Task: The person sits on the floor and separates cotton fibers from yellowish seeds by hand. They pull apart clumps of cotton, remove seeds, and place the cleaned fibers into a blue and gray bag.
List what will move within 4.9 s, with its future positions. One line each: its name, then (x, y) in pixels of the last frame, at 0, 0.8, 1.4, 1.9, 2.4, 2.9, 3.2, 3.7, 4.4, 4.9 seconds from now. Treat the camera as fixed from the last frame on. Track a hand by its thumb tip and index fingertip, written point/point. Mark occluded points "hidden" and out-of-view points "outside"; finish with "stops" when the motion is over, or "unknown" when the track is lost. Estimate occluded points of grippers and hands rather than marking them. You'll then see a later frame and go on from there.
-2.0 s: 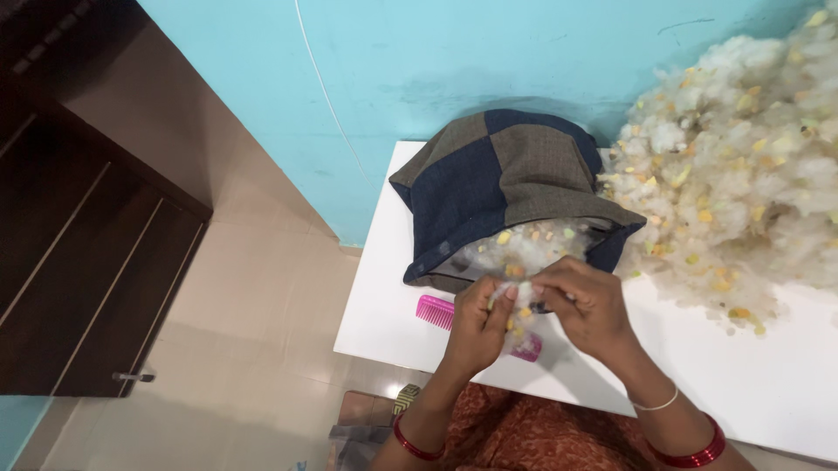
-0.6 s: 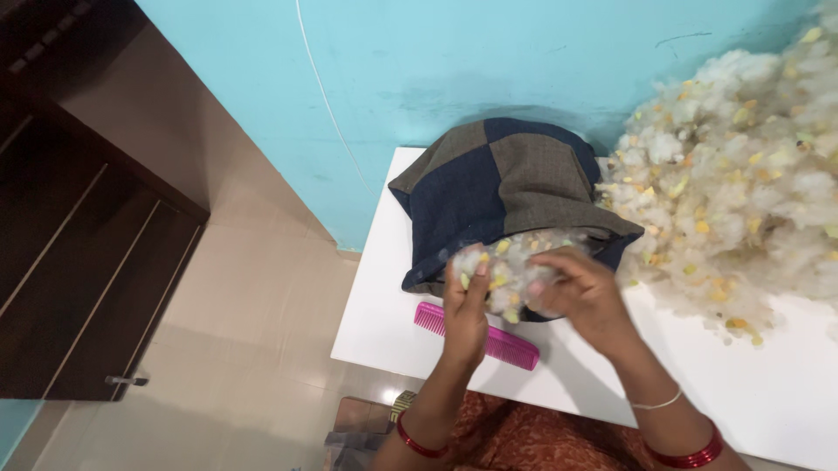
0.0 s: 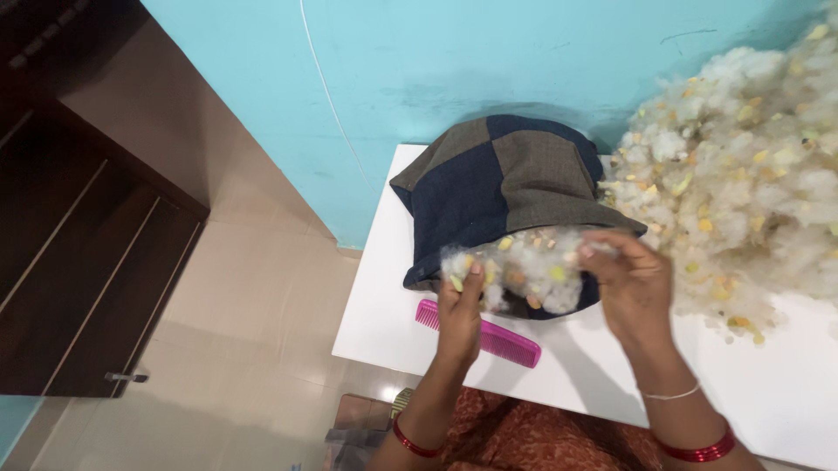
cotton clump with yellow bits: (477, 272) (521, 291) (473, 274) (487, 273) (521, 279) (505, 272) (515, 278) (514, 275) (518, 276) (532, 284)
left hand: (477, 267)/(483, 260) (509, 291)/(513, 279) (428, 268)/(437, 249) (466, 275)/(469, 265) (528, 289)/(539, 288) (480, 279)/(480, 275) (514, 291)/(516, 279) (489, 287)/(491, 272) (500, 290)/(501, 284) (529, 296)/(525, 271)
right hand: (583, 252)/(583, 237) (556, 297)/(552, 286) (519, 336)/(522, 265) (553, 264)/(546, 247) (538, 291)/(536, 277) (601, 268)/(602, 260) (531, 296)/(527, 277) (570, 272)/(569, 271) (582, 275)/(585, 265) (538, 288)/(534, 276)

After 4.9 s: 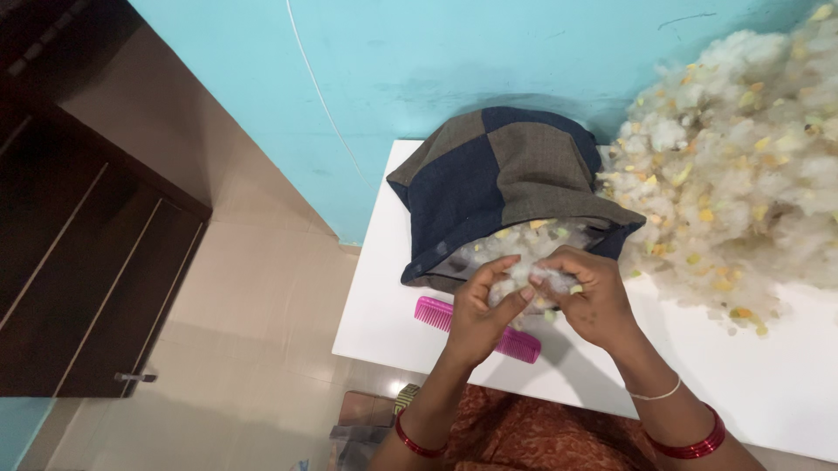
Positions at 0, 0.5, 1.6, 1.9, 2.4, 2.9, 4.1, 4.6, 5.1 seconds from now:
cotton clump with yellow bits: (526, 277) (525, 268) (520, 277) (525, 272) (527, 267) (529, 274) (537, 267) (535, 258) (515, 251)
left hand: (524, 290)/(519, 264) (488, 268)/(490, 264) (499, 271)/(508, 249) (519, 290)/(514, 258) (492, 277)/(498, 279) (521, 286)/(525, 280) (518, 281)/(534, 285) (525, 285)/(533, 274) (503, 284)/(508, 273)
right hand: (533, 281)/(529, 270) (594, 259)/(592, 240) (521, 299)/(519, 278) (531, 288)/(529, 276) (583, 261)/(584, 256) (524, 294)/(523, 269) (542, 278)/(545, 251) (548, 267)/(563, 252) (529, 269)/(516, 244)

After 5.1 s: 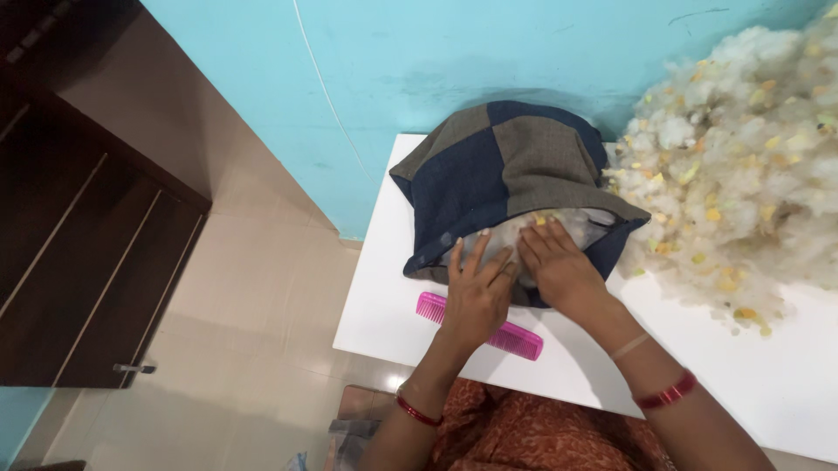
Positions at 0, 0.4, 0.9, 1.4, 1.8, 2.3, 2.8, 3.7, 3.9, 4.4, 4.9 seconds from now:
pink comb: (479, 326) (479, 326) (482, 329) (488, 340) (613, 304) (512, 234) (628, 284) (599, 331) stops
cotton clump with yellow bits: (521, 246) (518, 251) (536, 255) (536, 255) (536, 255) hidden hidden hidden hidden hidden hidden
small cotton clump with yellow bits: hidden hidden hidden hidden hidden hidden hidden (630, 247) (633, 238) (656, 282) (546, 305)
left hand: (509, 277)/(514, 266) (505, 302)/(502, 288) (494, 339)/(499, 317) (498, 349)/(496, 330) (479, 242)/(472, 213) (500, 220)/(498, 213) (488, 248)/(488, 219) (578, 293)/(597, 257) (602, 281)/(632, 245) (597, 270)/(601, 247) (536, 283)/(562, 269)
right hand: (534, 264)/(522, 238) (533, 280)/(524, 265) (527, 361)/(531, 344) (529, 350)/(528, 343) (693, 366)/(662, 338) (541, 264)/(512, 246) (668, 315)/(669, 291) (625, 266)/(668, 229) (624, 268)/(634, 227) (649, 292)/(645, 277) (543, 312)/(534, 274)

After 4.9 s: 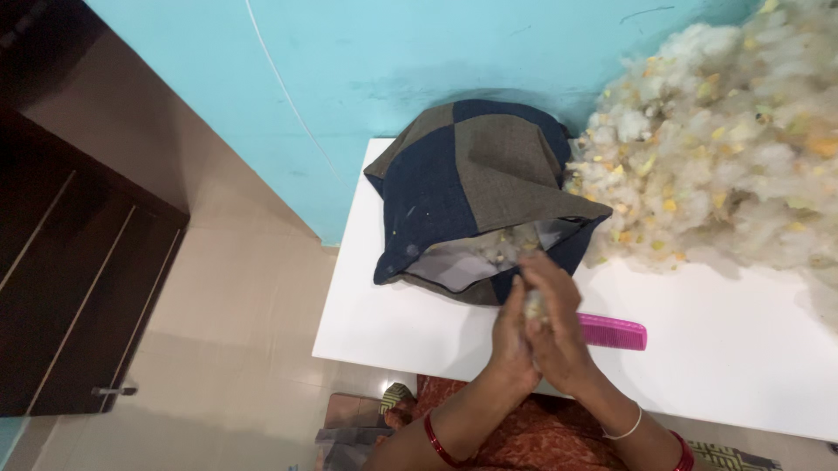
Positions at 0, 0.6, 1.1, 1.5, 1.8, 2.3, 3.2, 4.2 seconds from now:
small cotton clump with yellow bits: (536, 307) (508, 292) (507, 290) (518, 295) (514, 295) (513, 300) (512, 308) (478, 299)
left hand: (525, 286)/(552, 271) (491, 279)/(509, 279) (498, 281)/(510, 286) (511, 284)/(513, 287) (501, 284)/(503, 294) (512, 286)/(513, 293) (507, 288)/(509, 303) (478, 287)/(477, 277)
right hand: (532, 315)/(523, 277) (547, 272)/(536, 256) (551, 288)/(551, 285) (530, 303)/(527, 286) (549, 293)/(550, 297) (519, 300)/(511, 288) (515, 308)/(507, 303) (573, 276)/(581, 280)

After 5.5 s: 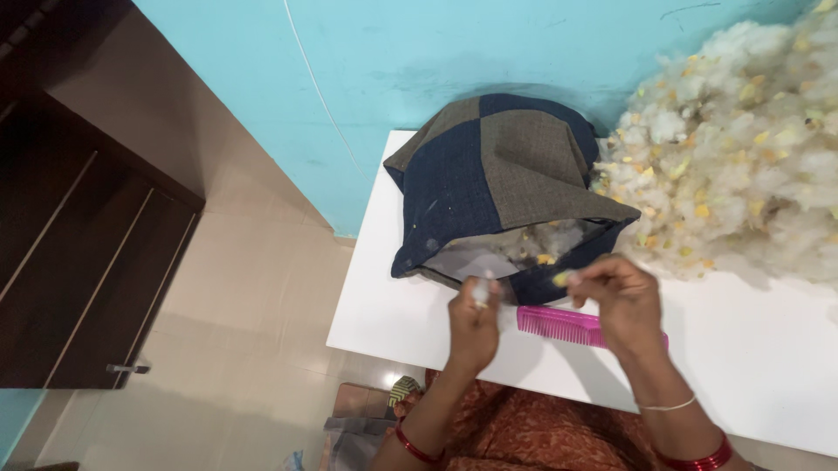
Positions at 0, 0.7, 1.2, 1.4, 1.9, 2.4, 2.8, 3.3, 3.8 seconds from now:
small cotton clump with yellow bits: (484, 293) (460, 296) (473, 296) (481, 295) (488, 278) (496, 281) (490, 277) (498, 283) (517, 292)
left hand: (496, 282)/(499, 293) (447, 282)/(468, 289) (452, 282)/(441, 267) (464, 282)/(454, 263) (500, 281)/(507, 292) (497, 272)/(510, 300) (481, 270)/(499, 296) (493, 274)/(502, 305) (506, 279)/(514, 314)
right hand: (574, 275)/(578, 280) (517, 272)/(511, 267) (484, 333)/(480, 295) (493, 328)/(489, 299) (526, 279)/(532, 276) (523, 283)/(518, 264) (554, 267)/(550, 268) (517, 288)/(514, 293) (532, 295)/(529, 270)

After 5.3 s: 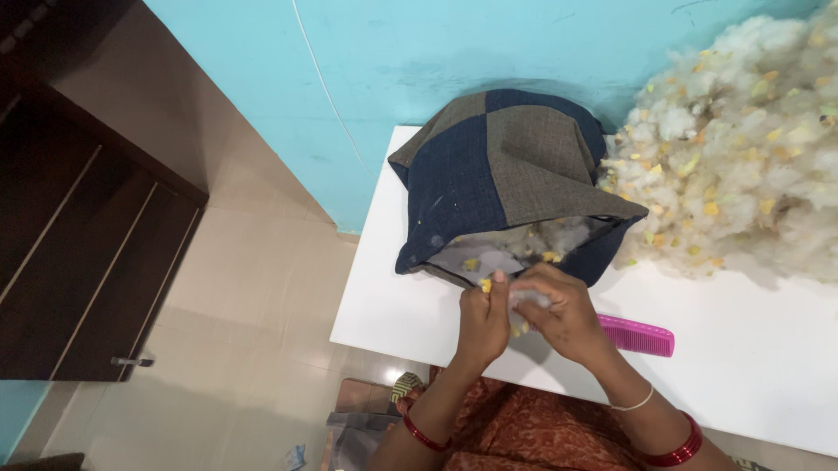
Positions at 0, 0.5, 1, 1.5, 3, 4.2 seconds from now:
small cotton clump with yellow bits: (517, 298) (458, 290) (464, 288) (469, 287) (511, 285) (445, 294)
left hand: (499, 274)/(505, 312) (453, 270)/(461, 305) (473, 279)/(472, 275) (478, 282)/(473, 275) (507, 285)/(509, 271) (444, 281)/(446, 273)
right hand: (515, 302)/(505, 287) (578, 273)/(571, 265) (536, 281)/(561, 231) (561, 262)/(544, 246) (535, 280)/(533, 270) (518, 270)/(515, 261)

